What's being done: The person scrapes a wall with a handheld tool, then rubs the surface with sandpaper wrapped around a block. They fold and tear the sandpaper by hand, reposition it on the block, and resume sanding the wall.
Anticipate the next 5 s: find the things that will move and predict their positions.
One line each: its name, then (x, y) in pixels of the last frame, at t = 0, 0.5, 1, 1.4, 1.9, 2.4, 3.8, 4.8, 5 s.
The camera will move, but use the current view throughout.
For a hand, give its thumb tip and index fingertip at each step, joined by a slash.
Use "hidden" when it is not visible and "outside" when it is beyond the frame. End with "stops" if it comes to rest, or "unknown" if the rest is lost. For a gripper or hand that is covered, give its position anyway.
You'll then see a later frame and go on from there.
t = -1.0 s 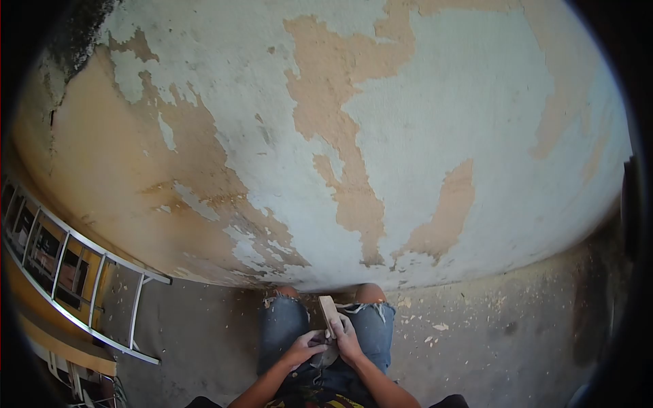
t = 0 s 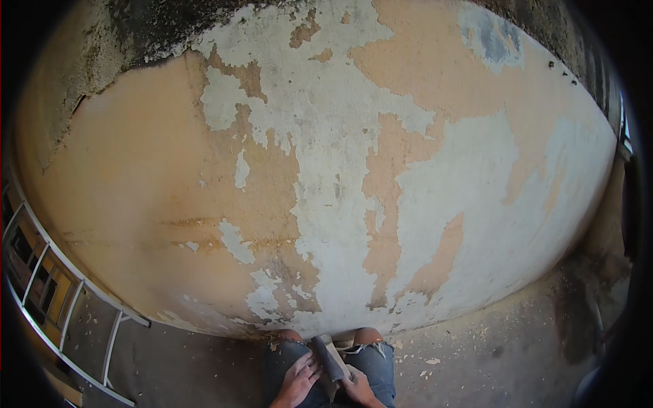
dark gray sandpaper sheet: (329, 359) (298, 361) (297, 358) (298, 358) (294, 349) (294, 351) (290, 359) (292, 343) (300, 345)
wooden sanding block: (340, 362) (326, 368) (319, 365) (317, 366) (305, 361) (317, 367) (313, 381) (316, 371) (320, 374)
left hand: (308, 366)/(311, 357) (299, 365)/(298, 362) (292, 366)/(304, 354) (292, 366)/(302, 356) (291, 360)/(296, 346) (299, 363)/(300, 345) (298, 368)/(289, 347) (304, 355)/(301, 346) (311, 354)/(305, 343)
right hand: (335, 378)/(340, 366) (318, 378)/(319, 358) (320, 377)/(316, 374) (314, 378)/(320, 369) (318, 367)/(315, 362) (320, 375)/(327, 354) (312, 383)/(321, 357) (312, 378)/(314, 365) (315, 378)/(314, 374)

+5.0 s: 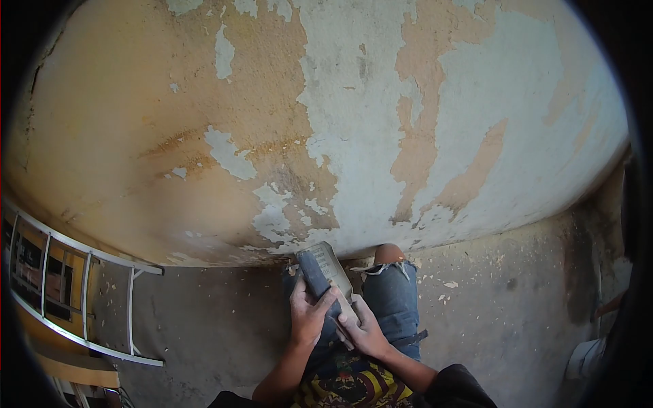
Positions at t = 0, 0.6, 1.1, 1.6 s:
dark gray sandpaper sheet: (319, 275) (330, 276) (344, 275) (377, 212)
left hand: (334, 287)/(326, 273) (334, 291)/(347, 276) (347, 293)/(362, 281) (364, 262)/(384, 218)
right hand: (339, 316)/(337, 309) (349, 313)/(341, 302) (351, 315)/(344, 310) (358, 261)/(371, 238)

